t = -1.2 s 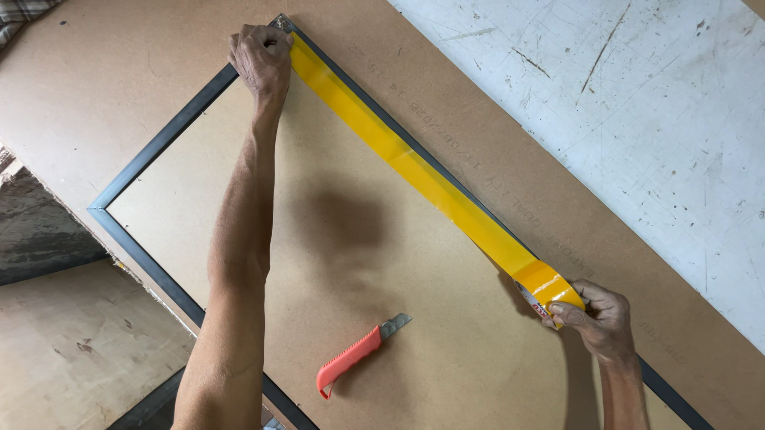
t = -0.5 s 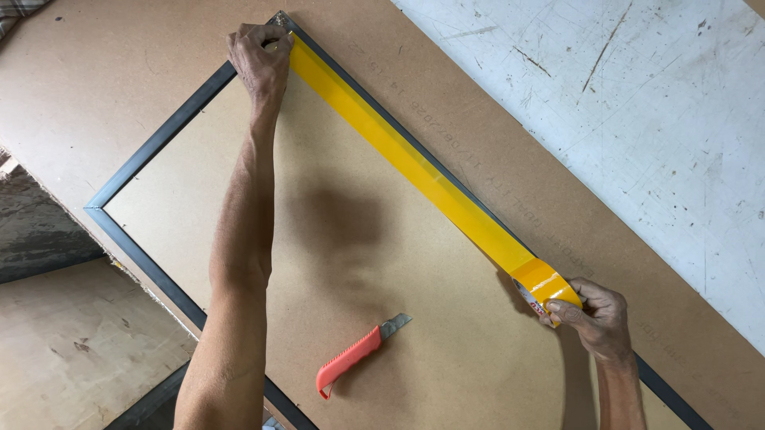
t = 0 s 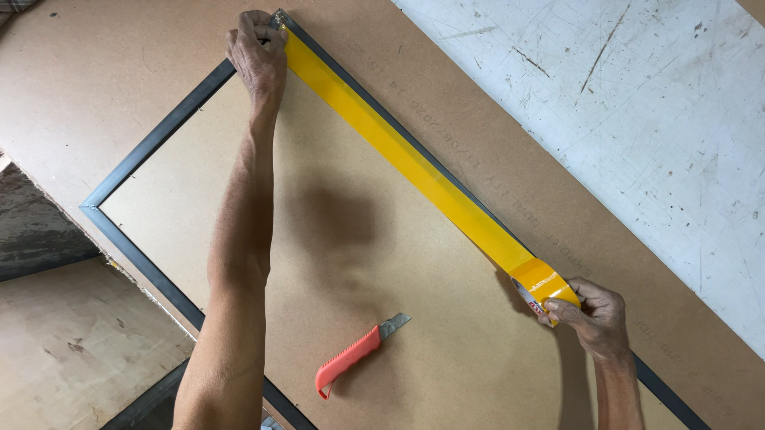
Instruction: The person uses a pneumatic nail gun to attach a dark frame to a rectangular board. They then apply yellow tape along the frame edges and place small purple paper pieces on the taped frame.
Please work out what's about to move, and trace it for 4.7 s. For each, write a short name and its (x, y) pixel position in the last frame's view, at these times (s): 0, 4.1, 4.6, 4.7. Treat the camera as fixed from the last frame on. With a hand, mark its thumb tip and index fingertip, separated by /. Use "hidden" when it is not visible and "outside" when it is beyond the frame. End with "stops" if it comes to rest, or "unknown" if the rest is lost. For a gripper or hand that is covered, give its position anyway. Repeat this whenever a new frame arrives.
yellow tape roll: (545, 293) outside outside outside
right hand: (551, 302)/(548, 296) outside outside outside

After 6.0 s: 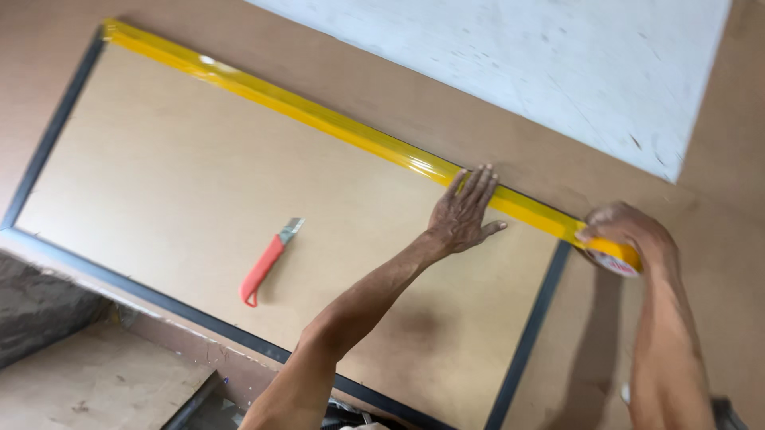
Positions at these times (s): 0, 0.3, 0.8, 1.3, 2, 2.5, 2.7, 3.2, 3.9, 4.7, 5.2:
yellow tape roll: (613, 256) (642, 263) (649, 264) (615, 251) (560, 242) (567, 245) (616, 256) (525, 350) (483, 384) (489, 381) outside
red utility knife: (270, 259) (270, 259) (270, 259) (285, 263) (431, 245) (533, 232) (542, 228) (451, 245) stops
left hand: (505, 223)/(492, 173) (300, 95)/(244, 58) (201, 54)/(153, 31) (281, 276)/(272, 262) (515, 262)/(527, 222) (535, 274)/(521, 220) (544, 262)/(535, 216) (491, 291)/(480, 261) (568, 242)/(567, 235) (565, 223)/(560, 180) unknown
right hand: (580, 234)/(585, 235) (588, 246)/(595, 250) (595, 248)/(603, 254) (585, 234)/(591, 225) (541, 228)/(552, 223) (542, 228)/(554, 220) (597, 231)/(606, 238) (534, 330)/(534, 319) (475, 392)/(514, 374) (480, 393)/(511, 374) outside

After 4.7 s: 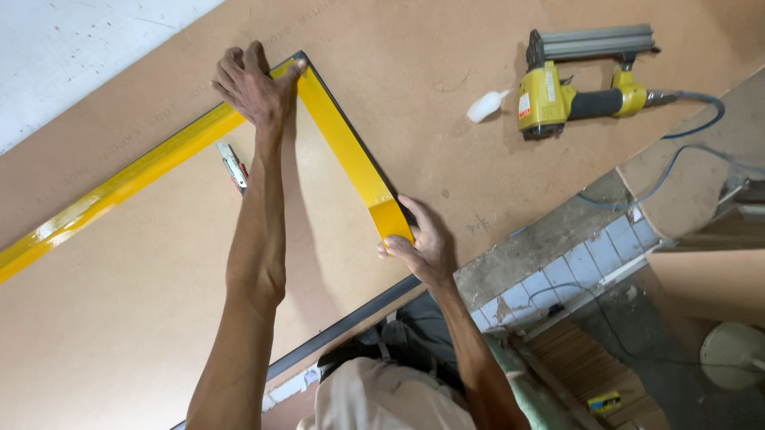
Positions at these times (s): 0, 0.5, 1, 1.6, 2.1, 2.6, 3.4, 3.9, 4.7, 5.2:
yellow tape roll: (392, 225) (437, 327) (441, 319) (450, 309) (453, 303) (450, 304) (441, 308) (506, 331) (387, 356) (251, 415)
red utility knife: (235, 171) (235, 171) (235, 171) (235, 171) (235, 171) (256, 182) (395, 292) (414, 271) (119, 311) (38, 414)
right hand: (391, 241)/(404, 201) (436, 333)/(447, 312) (437, 315)/(449, 299) (455, 303)/(460, 287) (445, 290)/(450, 273) (438, 286)/(446, 274) (432, 282)/(427, 284) (499, 307)/(498, 311) (394, 338)/(394, 329) (249, 405)/(249, 389)

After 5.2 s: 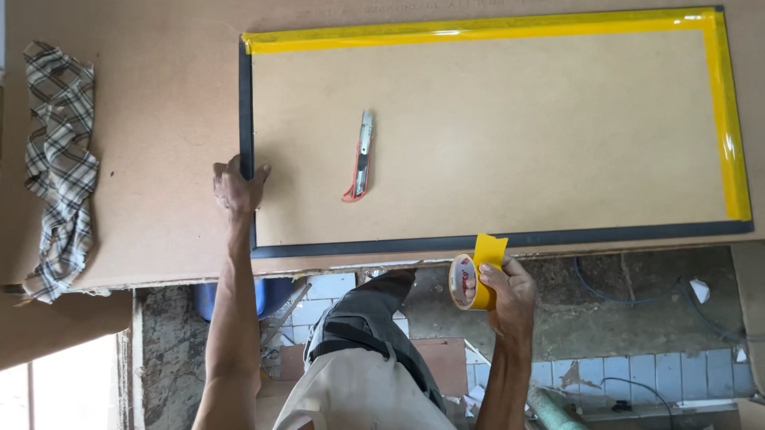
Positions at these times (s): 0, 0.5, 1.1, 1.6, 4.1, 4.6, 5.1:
yellow tape roll: (473, 282) (364, 275) (291, 247) (302, 227) (312, 328) (311, 324) (305, 323)
left hand: (270, 164)/(231, 153) (311, 198)/(302, 183) (287, 133)/(287, 130) (290, 66)/(282, 59) unknown
right hand: (484, 270)/(483, 259) (365, 262)/(367, 253) (286, 252)/(322, 222) (295, 230)/(330, 211) (312, 330)/(337, 317) (316, 316)/(331, 305) (306, 311)/(320, 301)

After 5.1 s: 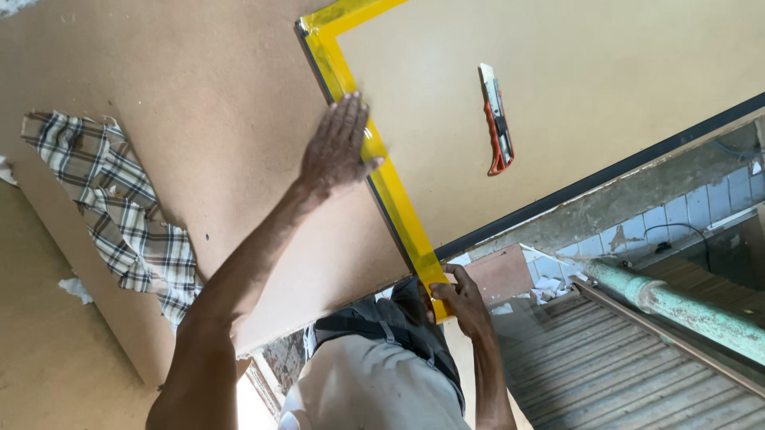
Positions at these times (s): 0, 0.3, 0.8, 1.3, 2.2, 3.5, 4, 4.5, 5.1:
yellow tape roll: (435, 299) (433, 297) (431, 299) (428, 300) (430, 300) (684, 207) (716, 124) (672, 123) outside
red utility knife: (496, 121) (496, 121) (496, 121) (457, 156) (391, 218) (510, 57) outside outside (610, 203)
dark-framed rectangular board: (586, 66) (586, 66) (586, 66) (586, 66) (586, 66) (586, 66) outside (692, 28) (634, 94)
left hand: (383, 158)/(362, 105) (358, 101)/(331, 32) (365, 67)/(318, 13) (505, 153)/(526, 109) (423, 252)/(384, 193) (491, 54)/(491, 49) unknown
right hand: (434, 288)/(435, 272) (431, 282)/(432, 275) (424, 281)/(419, 279) (422, 275)/(417, 282) (424, 280)/(422, 285) (667, 214)/(682, 195) (679, 151)/(696, 124) (664, 155)/(656, 127) outside

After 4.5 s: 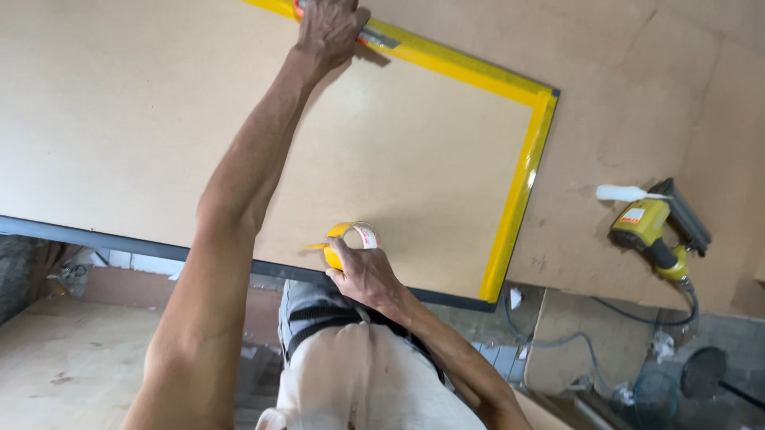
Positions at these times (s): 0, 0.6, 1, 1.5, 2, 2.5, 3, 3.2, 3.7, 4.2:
yellow tape roll: (350, 246) (462, 34) (418, 12) outside (476, 43) (532, 60) (515, 78) (446, 155) (361, 249) (310, 273)
red utility knife: (353, 29) (240, 277) (265, 279) (279, 281) (265, 290) (251, 278) (263, 262) (306, 178) stops
dark-framed rectangular board: (251, 125) (221, 151) (189, 141) (156, 150) (230, 144) (236, 142) (245, 150) stops
left hand: (366, 23)/(364, 10) (249, 255)/(247, 272) (285, 260)/(290, 274) (300, 265)/(300, 275) (277, 269)/(286, 283) (249, 246)/(262, 261) (277, 222)/(247, 221) (312, 180)/(268, 171) (337, 233)/(331, 224) (42, 218)/(36, 219)
right hand: (330, 270)/(332, 239) (442, 50)/(457, 12) (391, 36)/(414, 5) outside (447, 73)/(470, 37) (512, 87)/(536, 53) (490, 79)/(504, 53) (428, 165)/(428, 136) (351, 276)/(338, 245) (316, 286)/(300, 240)

